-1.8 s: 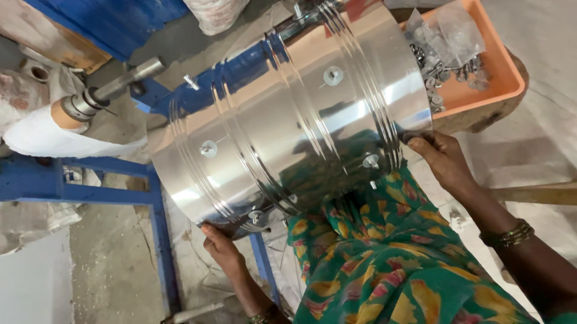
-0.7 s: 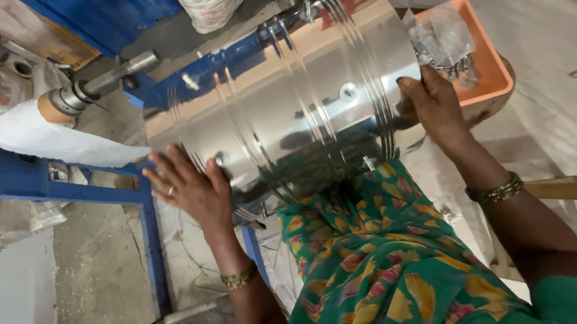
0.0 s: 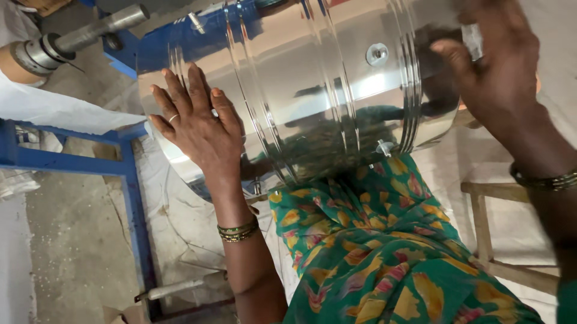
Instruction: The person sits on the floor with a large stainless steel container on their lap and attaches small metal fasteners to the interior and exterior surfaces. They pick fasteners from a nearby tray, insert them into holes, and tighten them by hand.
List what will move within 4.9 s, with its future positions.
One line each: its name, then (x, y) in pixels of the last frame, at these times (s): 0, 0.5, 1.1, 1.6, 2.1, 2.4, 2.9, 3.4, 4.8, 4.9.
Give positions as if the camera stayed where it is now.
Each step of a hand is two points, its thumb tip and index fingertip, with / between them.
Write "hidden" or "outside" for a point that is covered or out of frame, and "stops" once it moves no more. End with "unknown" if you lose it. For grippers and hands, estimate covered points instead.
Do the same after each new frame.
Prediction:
large stainless steel drum with bolts: (299, 86) (296, 78) (298, 77) (298, 73) (298, 72) (299, 71) (301, 70) (304, 66) stops
left hand: (215, 90)/(191, 66) (215, 87)/(191, 63) (215, 86)/(193, 63) (214, 87)/(192, 63) (215, 85)/(193, 61) (216, 84)/(193, 60) (216, 84)/(193, 59) (216, 83)/(193, 59) (224, 86)/(196, 67) (228, 95)/(200, 73)
right hand: (436, 47)/(452, 21) (397, 60)/(386, 43) (401, 55)/(392, 43) (378, 49)/(393, 39) (368, 45)/(392, 45) (369, 36)/(395, 52) (373, 35)/(400, 53) (369, 55)/(396, 40) (375, 52)/(391, 21) (380, 58)/(398, 21)

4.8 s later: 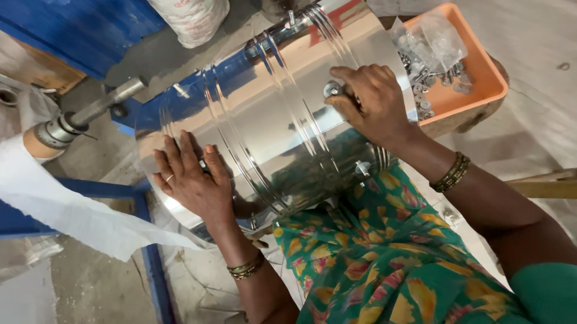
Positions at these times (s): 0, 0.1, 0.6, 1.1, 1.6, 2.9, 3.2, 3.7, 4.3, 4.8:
large stainless steel drum with bolts: (273, 119) (274, 119) (278, 126) (281, 129) (281, 140) (273, 126) (275, 121) (271, 130) (263, 136) (265, 136)
left hand: (207, 145)/(183, 132) (212, 152)/(187, 137) (209, 233)/(220, 236) (214, 241)/(230, 248) (183, 242)/(204, 247) (207, 154)/(181, 140) (203, 155)/(179, 141) (205, 155)/(181, 141) (206, 155)/(182, 141) (202, 152)/(178, 137)
right hand: (328, 99)/(334, 74) (333, 103)/(340, 74) (399, 149)/(397, 143) (407, 146)/(399, 146) (405, 107)/(402, 116) (335, 98)/(328, 87) (321, 98)/(329, 91) (328, 98)/(329, 88) (336, 87)/(336, 82) (348, 90)/(361, 86)

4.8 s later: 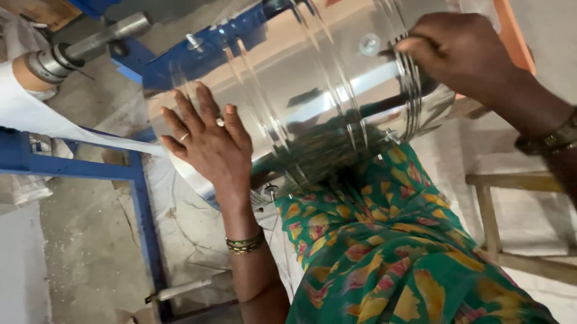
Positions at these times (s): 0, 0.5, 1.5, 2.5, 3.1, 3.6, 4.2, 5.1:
large stainless steel drum with bolts: (298, 95) (305, 94) (300, 92) (294, 86) (290, 85) (288, 85) (288, 87) (293, 89)
left hand: (227, 105)/(200, 85) (225, 110)/(201, 87) (201, 78)/(183, 63) (188, 47)/(173, 35) (186, 44)/(172, 34) (188, 46)/(172, 34) (188, 47)/(174, 35) (202, 66)/(187, 67)
right hand: (402, 49)/(415, 46) (430, 112)/(422, 113) (441, 78)/(433, 87) (392, 103)/(368, 92) (378, 92)/(381, 82) (364, 88)/(384, 102) (372, 94)/(386, 102) (420, 89)/(440, 77)

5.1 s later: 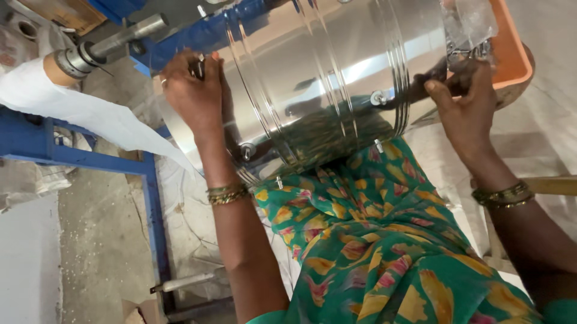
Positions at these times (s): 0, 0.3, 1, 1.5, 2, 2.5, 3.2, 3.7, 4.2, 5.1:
large stainless steel drum with bolts: (302, 81) (305, 80) (307, 95) (318, 93) (313, 87) (312, 88) (312, 87) (312, 80) (314, 76) (314, 90)
left hand: (212, 55)/(198, 57) (203, 117)/(167, 108) (221, 223)/(237, 214) (198, 196)/(218, 202) (195, 181)/(211, 181) (195, 181)/(212, 185) (196, 182)/(204, 180) (243, 101)/(201, 86) (226, 89)/(204, 73) (229, 87)/(208, 69)
right hand: (431, 84)/(453, 73) (443, 101)/(449, 99) (454, 116)/(448, 136) (471, 86)/(461, 97) (457, 75)/(452, 86) (457, 76)/(451, 86) (456, 75)/(451, 90) (459, 59)/(462, 44) (375, 31)/(385, 20) (425, 93)/(426, 94)

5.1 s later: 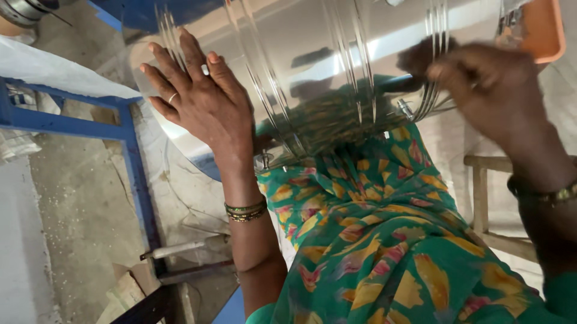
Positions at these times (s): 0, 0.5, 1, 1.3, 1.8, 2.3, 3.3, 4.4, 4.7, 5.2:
large stainless steel drum with bolts: (311, 63) (308, 56) (311, 59) (325, 71) (320, 55) (312, 45) (306, 38) stops
left hand: (211, 57)/(185, 32) (212, 141)/(160, 141) (220, 181)/(229, 176) (201, 190)/(214, 194) (192, 139)/(188, 148) outside outside outside stops
right hand: (439, 73)/(439, 73) (484, 81)/(515, 56) (463, 86)/(449, 89) (495, 78)/(478, 86) (486, 33)/(478, 46) (481, 1)/(480, 23) (411, 21)/outside outside outside (392, 12)/(417, 5)

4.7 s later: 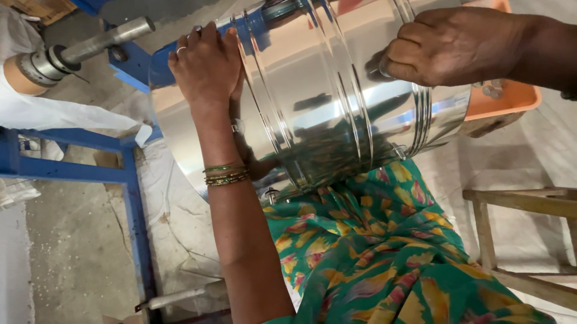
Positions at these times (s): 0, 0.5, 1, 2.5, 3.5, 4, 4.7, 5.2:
large stainless steel drum with bolts: (311, 92) (311, 95) (313, 94) (312, 94) (332, 100) (343, 97) (331, 91) (328, 91)
left hand: (228, 32)/(211, 26) (229, 30)/(211, 25) (232, 28)/(215, 21) (210, 187)/(228, 192) (211, 191)/(221, 200) (275, 91)/(227, 66) (261, 47)/(219, 33) (261, 41)/(217, 27)
right hand: (412, 56)/(400, 53) (386, 75)/(406, 69) (408, 67)/(412, 65) (436, 137)/(429, 131) (451, 120)/(455, 119) (432, 150)/(435, 126) (419, 103)/(420, 87) (436, 87)/(429, 68)

